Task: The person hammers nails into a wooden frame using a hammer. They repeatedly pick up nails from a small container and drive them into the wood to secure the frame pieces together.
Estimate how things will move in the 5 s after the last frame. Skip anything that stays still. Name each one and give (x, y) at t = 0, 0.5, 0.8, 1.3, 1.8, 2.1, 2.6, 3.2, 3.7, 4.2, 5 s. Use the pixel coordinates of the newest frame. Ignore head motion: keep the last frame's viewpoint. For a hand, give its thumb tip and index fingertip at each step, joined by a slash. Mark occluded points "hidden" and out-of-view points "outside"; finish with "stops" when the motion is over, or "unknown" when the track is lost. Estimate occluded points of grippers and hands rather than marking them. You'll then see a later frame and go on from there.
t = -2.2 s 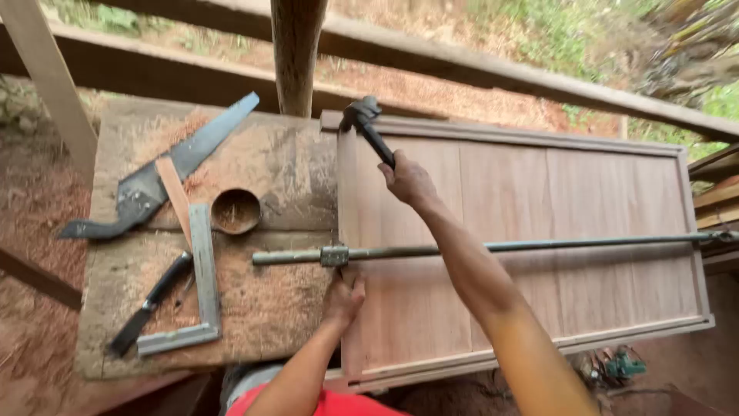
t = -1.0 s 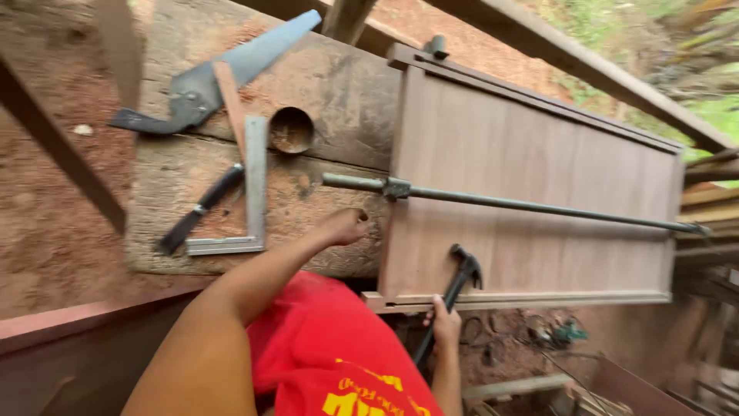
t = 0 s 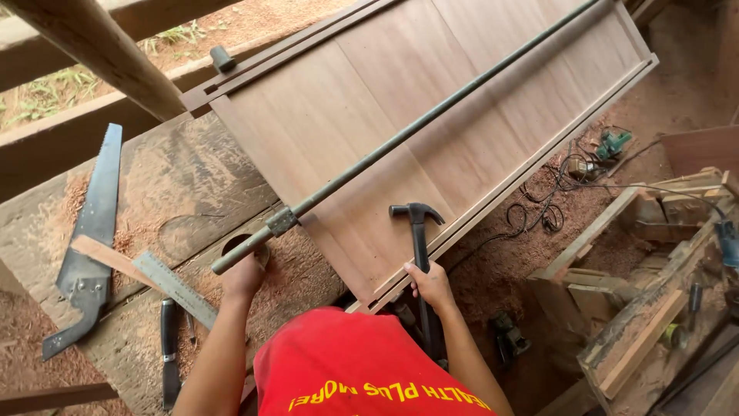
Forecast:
small round tin of nails: (245, 253) (273, 252) (270, 257) (273, 267) (270, 268) (258, 259) stops
left hand: (261, 250)/(257, 244) (260, 255)/(251, 247) (252, 260)/(236, 253) (252, 262)/(242, 259) (249, 264)/(243, 259) (251, 264)/(242, 263) (248, 267)/(242, 264) (250, 270)/(246, 266) (228, 273)/(223, 277) (222, 275)/(218, 272) (316, 243)/(316, 244)
right hand: (408, 266)/(410, 272) (408, 262)/(412, 270) (410, 264)/(416, 272) (416, 262)/(422, 272) (416, 262)/(422, 271) (414, 260)/(416, 269) (413, 260)/(416, 269) (411, 258)/(412, 265) (412, 259)/(415, 267) (407, 250)/(412, 263) (417, 255)/(410, 251)

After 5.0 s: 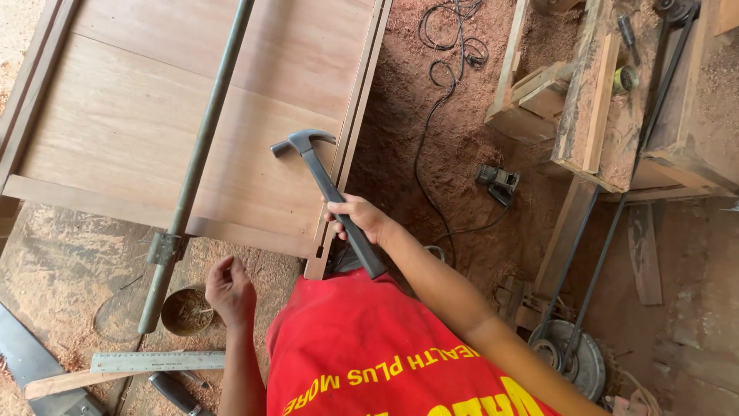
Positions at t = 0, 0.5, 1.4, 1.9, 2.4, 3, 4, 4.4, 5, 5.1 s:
black-handled claw hammer: (328, 190) (419, 161) (404, 169) (434, 196) (437, 193) (437, 188) (447, 104) (416, 69) (416, 74) (425, 62)
left hand: (237, 259)/(239, 259) (277, 136)/(283, 123) (292, 111)/(293, 103) (354, 64)/(355, 55) (385, 41)/(385, 40) (385, 41)/(383, 43) (387, 45)/(384, 40) (385, 46)/(381, 32) (312, 93)/(303, 66) (310, 96)/(297, 70)
right hand: (329, 205)/(324, 202) (419, 164)/(407, 169) (405, 167)/(395, 173) (427, 193)/(425, 198) (434, 192)/(428, 193) (433, 188)/(427, 189) (433, 126)/(440, 122) (416, 99)/(427, 87) (416, 100)/(423, 93) (419, 90)/(427, 78)

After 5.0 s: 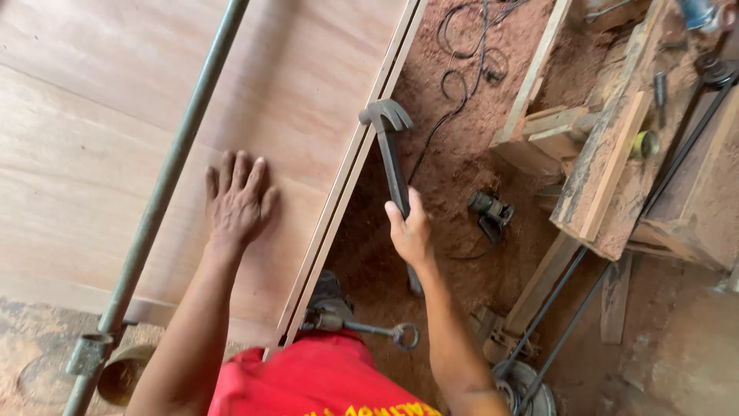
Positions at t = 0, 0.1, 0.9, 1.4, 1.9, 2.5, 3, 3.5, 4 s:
black-handled claw hammer: (394, 176) (402, 177) (383, 173) (402, 163) (393, 171) (383, 174) (385, 177) (388, 195) (387, 196)
left hand: (273, 194)/(261, 163) (272, 196)/(255, 163) (270, 192)/(252, 157) (271, 192)/(252, 157) (271, 191)/(251, 155) (271, 191)/(251, 157) (232, 392)/(232, 385) (169, 391)/(169, 385) (189, 353)/(190, 348)
right hand: (392, 212)/(401, 196) (394, 213)/(405, 194) (379, 200)/(390, 198) (388, 197)/(403, 185) (379, 194)/(391, 191) (373, 195)/(391, 188) (379, 208)/(397, 203) (376, 214)/(393, 209) (376, 216)/(393, 213)

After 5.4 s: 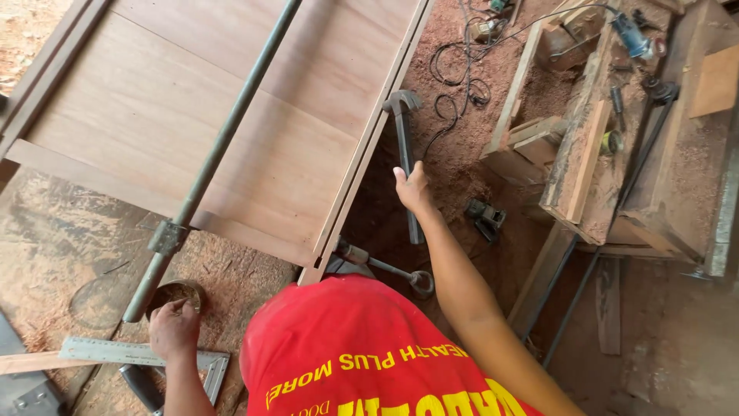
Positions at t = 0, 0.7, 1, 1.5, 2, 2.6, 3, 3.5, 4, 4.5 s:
black-handled claw hammer: (405, 150) (413, 152) (415, 151) (425, 149) (427, 152) (435, 157) (426, 157) (489, 158) (482, 172) (439, 161)
left hand: (186, 301)/(182, 299) (227, 171)/(229, 164) (376, 120)/(378, 117) (391, 115)/(388, 116) (393, 117)/(389, 120) (396, 119)/(390, 119) (392, 126)/(390, 107) (361, 150)/(346, 122) (373, 175)/(344, 132) (372, 177)/(343, 134)
right hand: (396, 169)/(415, 163) (404, 168)/(425, 166) (407, 167)/(426, 169) (416, 166)/(427, 170) (415, 169)/(426, 177) (427, 176)/(433, 179) (424, 178)/(435, 173) (457, 184)/(467, 174) (449, 185)/(459, 178) (430, 184)/(441, 181)

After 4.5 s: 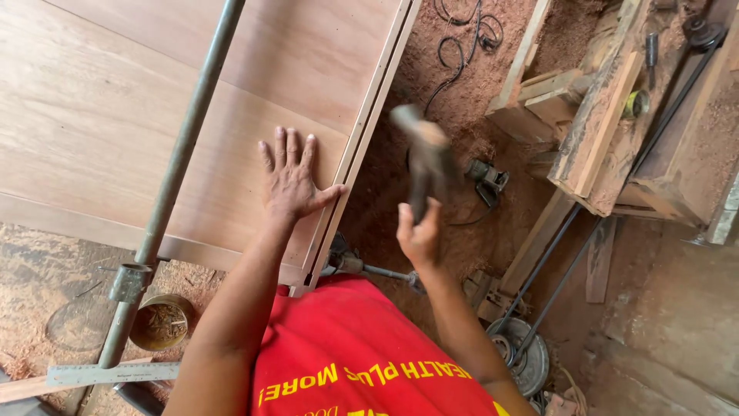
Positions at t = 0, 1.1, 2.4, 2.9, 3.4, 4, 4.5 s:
black-handled claw hammer: (421, 173) (414, 156) (403, 151) (401, 162) (398, 161) (417, 154) (319, 55)
left hand: (345, 188)/(308, 134) (347, 181)/(313, 128) (192, 294)/(194, 296) (183, 315)/(176, 308) outside outside outside
right hand: (410, 203)/(424, 196) (400, 181)/(414, 174) (392, 182)/(411, 180) (391, 184)/(410, 180) (393, 188)/(409, 188) (398, 164)/(410, 163) (314, 93)/(321, 92)

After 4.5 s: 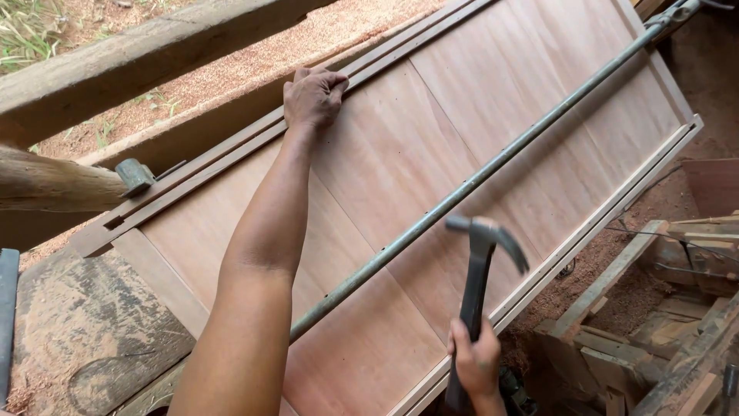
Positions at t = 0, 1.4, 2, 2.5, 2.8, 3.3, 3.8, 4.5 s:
black-handled claw hammer: (473, 295) (386, 136) (393, 124) (392, 112) (383, 139) (392, 119) (449, 282) (458, 372)
left hand: (348, 87)/(347, 84) (320, 120)/(289, 106) (316, 121)/(289, 114) (317, 117)/(290, 111) (314, 117)/(286, 104) (315, 117)/(287, 106) (304, 98)/(288, 90) (102, 402)/(101, 391)
right hand: (455, 322)/(456, 319) (394, 175)/(408, 148) (395, 164)/(409, 145) (393, 157)/(408, 141) (385, 168)/(401, 152) (390, 157)/(407, 145) (428, 316)/(440, 303) (443, 393)/(438, 391)

